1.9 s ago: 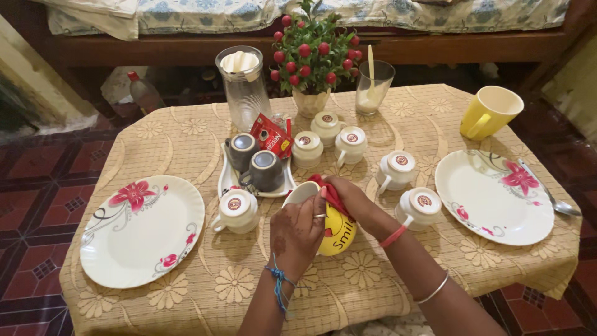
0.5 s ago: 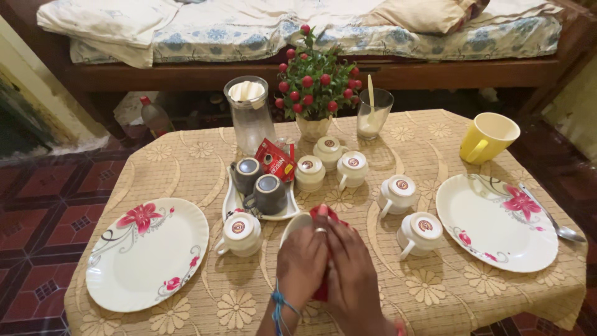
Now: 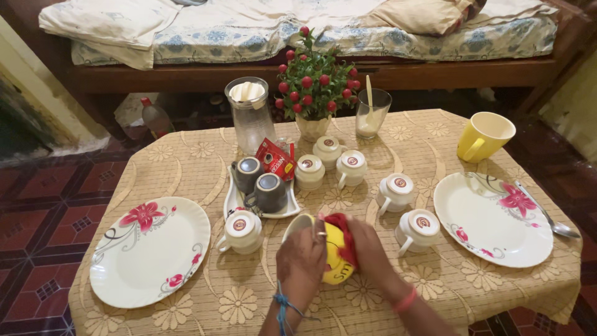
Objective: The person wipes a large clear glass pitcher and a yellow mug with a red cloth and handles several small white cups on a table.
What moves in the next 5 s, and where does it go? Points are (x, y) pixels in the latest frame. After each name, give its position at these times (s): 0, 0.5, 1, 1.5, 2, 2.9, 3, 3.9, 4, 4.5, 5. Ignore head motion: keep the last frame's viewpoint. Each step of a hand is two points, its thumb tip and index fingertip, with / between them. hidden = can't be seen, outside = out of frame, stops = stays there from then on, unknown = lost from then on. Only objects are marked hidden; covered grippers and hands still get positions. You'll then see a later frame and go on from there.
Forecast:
yellow smiley mug: (328, 250) (334, 259) (305, 234) (335, 255) (349, 259) (341, 233) (345, 236) (354, 245) (358, 255) (355, 249) (352, 259)
red cloth: (341, 233) (337, 238) (321, 219) (348, 243) (363, 243) (364, 266) (368, 281) (364, 293) (368, 310) (401, 255) (358, 301)
left hand: (322, 243)/(319, 215) (333, 258)/(330, 241) (334, 230)/(326, 251) (328, 223)/(331, 229) (324, 197)/(340, 226) (319, 213)/(324, 206) (319, 213)/(330, 209) (328, 224)/(339, 213) (339, 225)/(347, 226) (362, 251)/(346, 213) (342, 224)/(345, 220)
right hand: (346, 227)/(340, 218) (333, 220)/(331, 217) (336, 242)/(323, 223) (341, 213)/(351, 227) (347, 201)/(361, 232) (352, 245)/(348, 245) (341, 266)/(349, 277) (348, 282)/(354, 247) (354, 296)/(344, 274) (390, 218)/(354, 225) (332, 311)/(332, 257)

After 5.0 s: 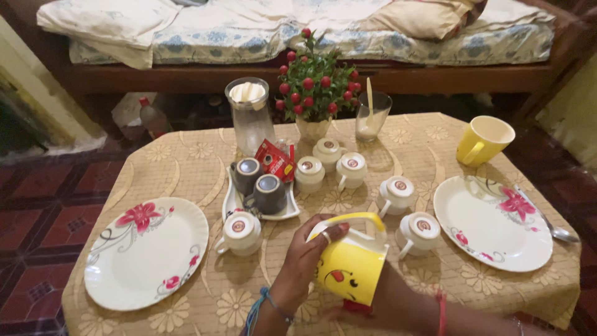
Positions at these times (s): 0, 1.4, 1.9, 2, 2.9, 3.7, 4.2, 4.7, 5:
yellow smiley mug: (351, 263) (338, 246) (345, 251) (347, 256) (344, 265) (319, 253) (317, 255) (333, 251) (337, 257)
red cloth: (356, 306) (364, 274) (384, 266) (413, 227) hidden (361, 262) (390, 240) hidden hidden
left hand: (340, 228)/(343, 223) (339, 234)/(334, 213) (313, 221)/(340, 226) (311, 224)/(338, 227) (318, 232)/(335, 227) (293, 225)/(319, 213) (282, 224)/(308, 209) (317, 224)/(327, 214) (325, 230)/(334, 220)
right hand: (330, 316)/(330, 261) (351, 229)/(343, 250) (363, 255)/(376, 258) (432, 194)/(408, 207) (361, 282)/(355, 265) (378, 286)/(368, 255) (404, 276)/(403, 240) (344, 276)/(332, 263) (326, 281)/(317, 255)

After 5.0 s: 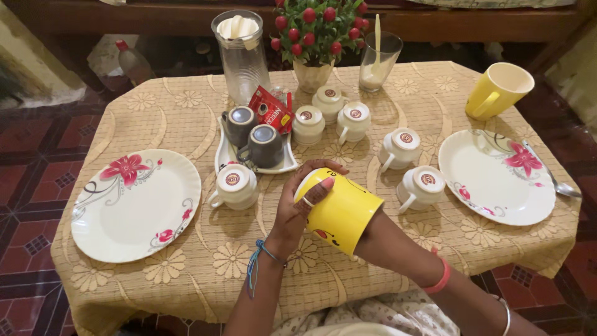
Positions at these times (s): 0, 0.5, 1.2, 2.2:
yellow smiley mug: (340, 211) (343, 205) (342, 216) (350, 199)
left hand: (327, 181)/(337, 172) (337, 185)/(335, 170) (330, 183)/(338, 178) (346, 175)/(346, 158)
right hand: (326, 235)/(317, 209) (335, 229)/(331, 204) (347, 235)/(338, 219) (346, 208)/(338, 188)

